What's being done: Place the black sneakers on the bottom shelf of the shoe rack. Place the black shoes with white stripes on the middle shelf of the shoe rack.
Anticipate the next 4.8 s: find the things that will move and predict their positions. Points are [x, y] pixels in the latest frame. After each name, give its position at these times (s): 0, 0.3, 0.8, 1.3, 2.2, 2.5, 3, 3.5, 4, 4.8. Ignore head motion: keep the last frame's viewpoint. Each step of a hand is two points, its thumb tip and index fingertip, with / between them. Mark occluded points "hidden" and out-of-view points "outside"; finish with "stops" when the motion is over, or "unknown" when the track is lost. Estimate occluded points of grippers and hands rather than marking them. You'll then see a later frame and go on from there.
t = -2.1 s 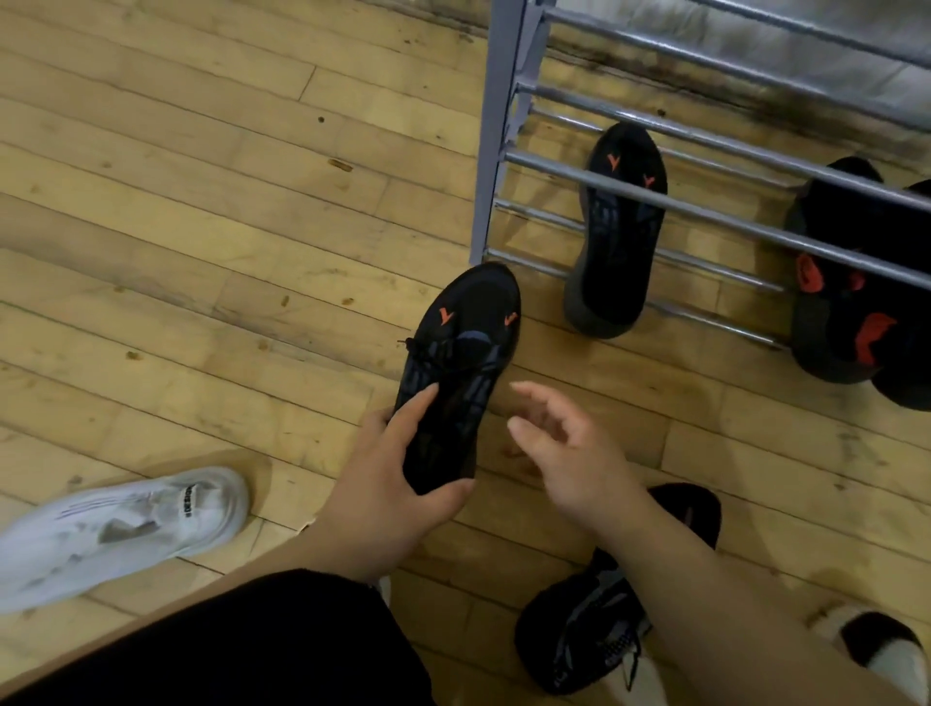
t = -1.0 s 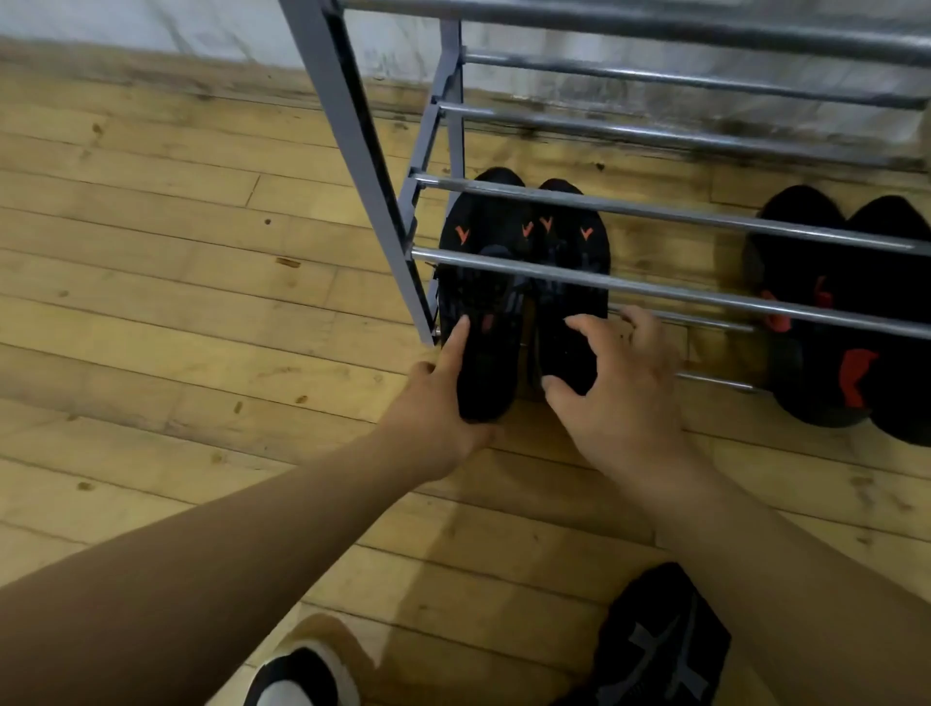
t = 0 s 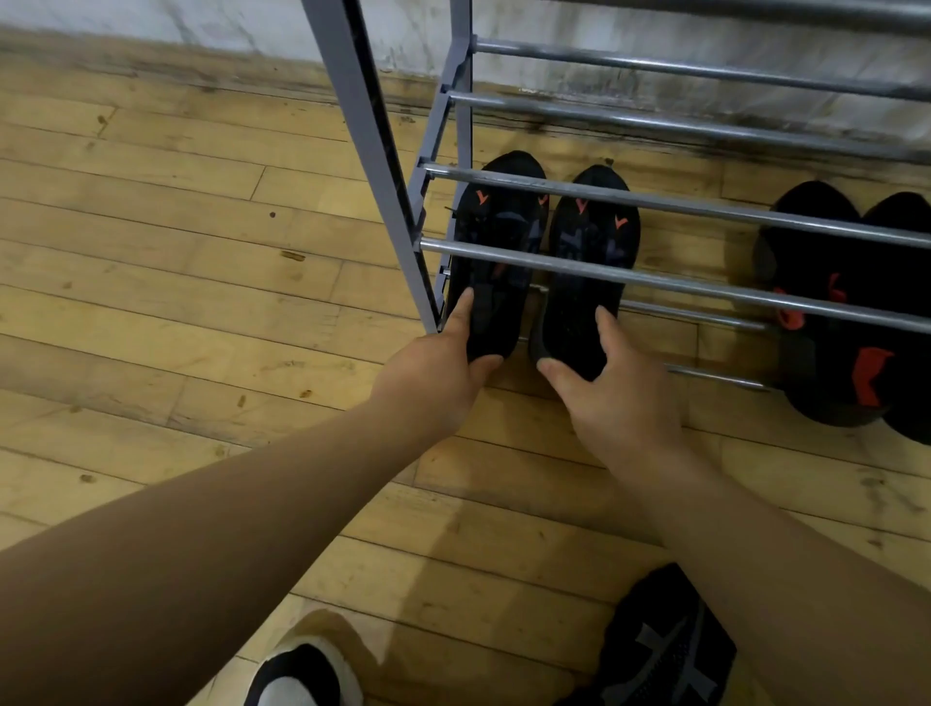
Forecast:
black sneaker with orange marks: [498, 255] [496, 251] [498, 287] stops
black sneaker with orange marks: [585, 271] [581, 263] [598, 253] stops
black shoe with white stripes: [658, 655] [658, 655] [658, 655] [622, 663] outside outside outside outside hidden [239, 92]
left hand: [493, 350]/[459, 276] [494, 348]/[462, 273] [511, 450]/[467, 356] outside/[574, 590] unknown
right hand: [545, 353]/[603, 298] [542, 352]/[599, 294] [577, 451]/[605, 382] [654, 553]/[641, 532] unknown

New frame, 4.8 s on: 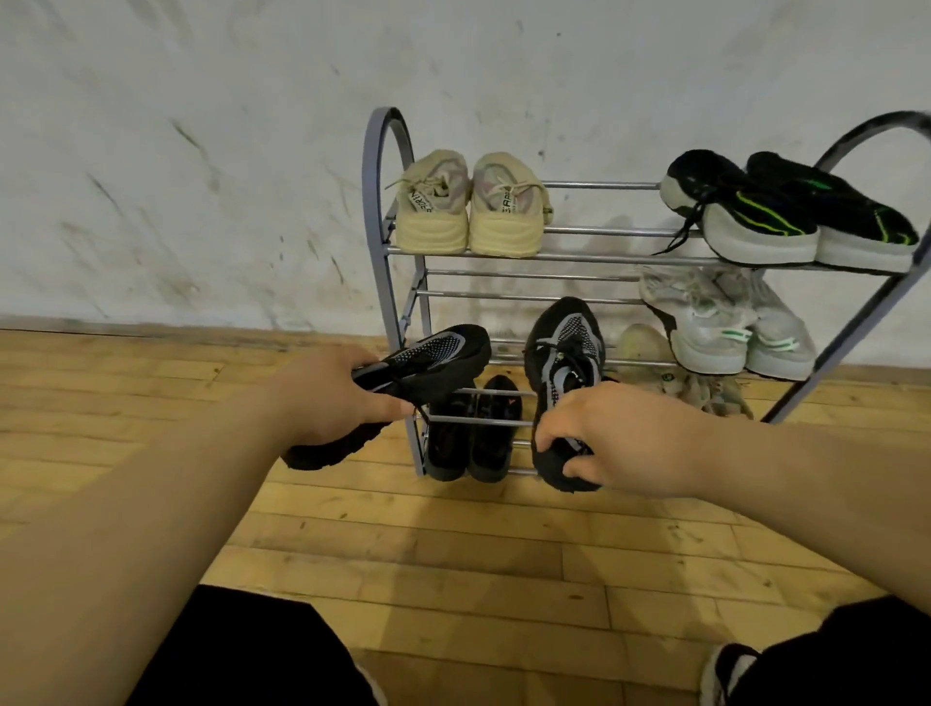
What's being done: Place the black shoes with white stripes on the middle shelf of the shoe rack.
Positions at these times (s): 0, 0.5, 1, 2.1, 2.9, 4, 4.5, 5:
black shoe with white stripes: [393, 386] [359, 390] [368, 382] [603, 343] [588, 326] [582, 322] [507, 322] [497, 327]
black shoe with white stripes: [564, 390] [504, 327] [508, 319] [558, 296] [537, 303] [441, 308] [439, 309] [436, 315]
left hand: [408, 405]/[394, 390] [376, 400]/[361, 383] [388, 390]/[372, 372] [649, 364]/[633, 348] [559, 357]/[539, 295] [460, 335]/[436, 297] [438, 348]/[427, 297] [444, 348]/[428, 300]
right hand: [559, 458]/[530, 439] [515, 383]/[497, 375] [530, 374]/[504, 344] [640, 337]/[627, 304] [617, 317]/[615, 291] [559, 368]/[587, 302] [490, 358]/[510, 303] [478, 362]/[502, 295]

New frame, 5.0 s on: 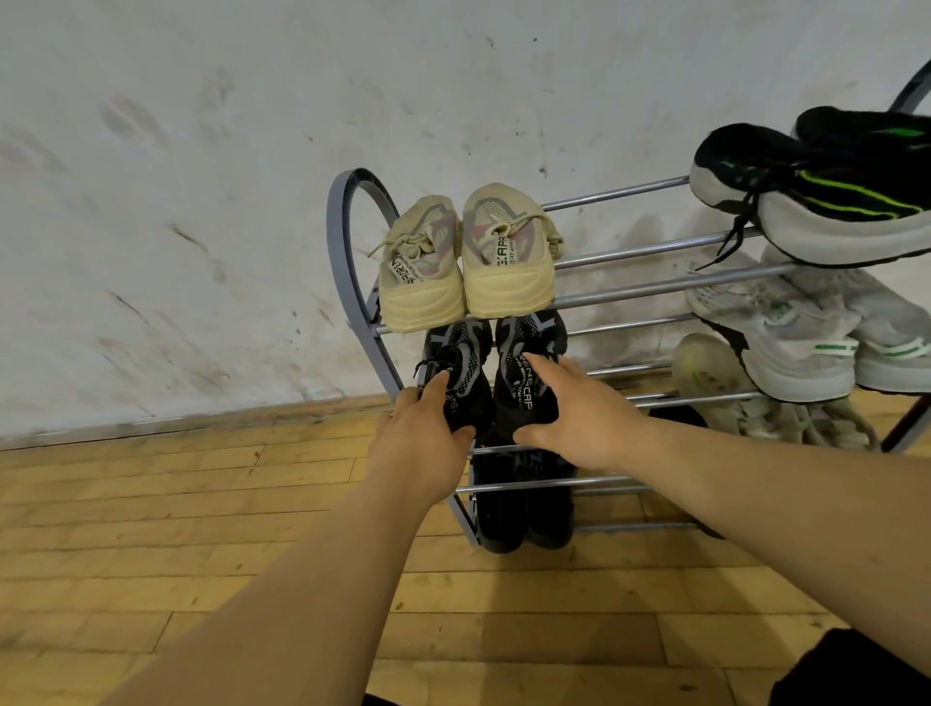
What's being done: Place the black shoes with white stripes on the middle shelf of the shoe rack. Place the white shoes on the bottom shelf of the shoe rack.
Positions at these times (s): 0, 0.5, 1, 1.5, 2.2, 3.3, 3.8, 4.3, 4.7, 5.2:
white shoe: hidden hidden outside outside outside outside outside outside [117, 617] [622, 631]
white shoe: hidden hidden hidden hidden hidden outside outside outside outside [391, 690]
left hand: [469, 422]/[442, 367] [557, 419]/[517, 371] outside/[860, 429] outside/[898, 496] outside/[896, 451] outside outside outside [203, 672]/[134, 586] [471, 668]/[496, 503]
right hand: [511, 435]/[526, 345] [635, 447]/[616, 367] outside outside outside outside outside [261, 701]/[221, 684] [202, 567]/[151, 524] [656, 595]/[599, 582]

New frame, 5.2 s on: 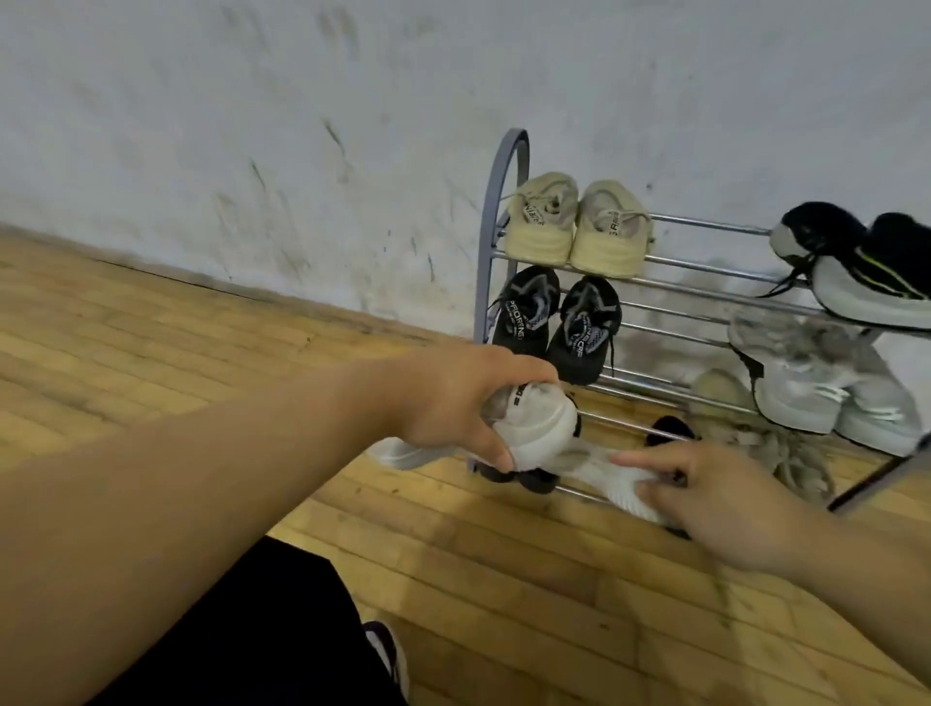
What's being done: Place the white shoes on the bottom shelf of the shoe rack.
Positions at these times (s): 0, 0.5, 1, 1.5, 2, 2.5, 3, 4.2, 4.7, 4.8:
white shoe: [611, 477] [604, 430] [571, 417] [580, 410] [592, 401] [588, 427] [587, 417] [533, 406] [512, 397] [510, 397]
white shoe: [480, 431] [455, 417] [440, 415] [559, 442] [660, 481] [679, 442] [660, 408] [588, 415] [558, 408] [556, 408]
left hand: [510, 461]/[556, 379] [486, 443]/[529, 383] [477, 434]/[514, 387] [606, 470]/[651, 388] [582, 504]/[602, 427] [577, 482]/[579, 418] [601, 490]/[587, 426] [521, 424]/[526, 394] [497, 410]/[502, 384] [495, 408]/[500, 383]
right hand: [636, 478]/[602, 456] [608, 461]/[594, 436] [562, 458]/[559, 426] [637, 414]/[646, 407] [742, 507]/[730, 466] [754, 500]/[742, 457] [695, 456]/[703, 440] [568, 445]/[583, 425] [543, 433]/[556, 420] [541, 430]/[555, 416]

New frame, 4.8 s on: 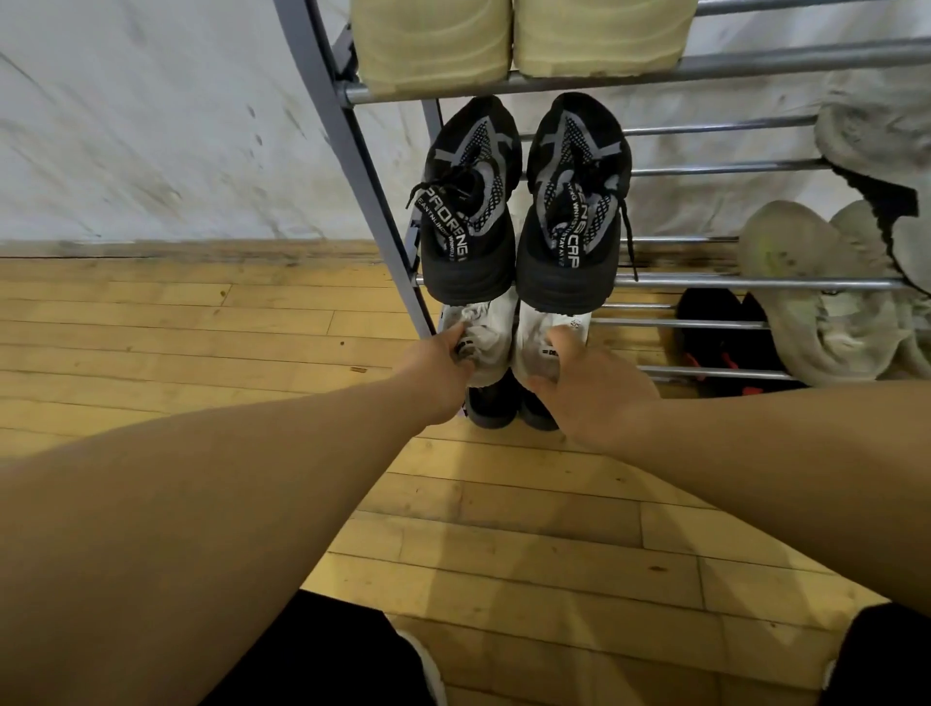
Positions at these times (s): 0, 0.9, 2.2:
left hand: [463, 355]/[463, 311] [482, 372]/[473, 332] [473, 389]/[489, 354]
right hand: [535, 373]/[551, 344] [548, 368]/[571, 334] [564, 370]/[547, 313]

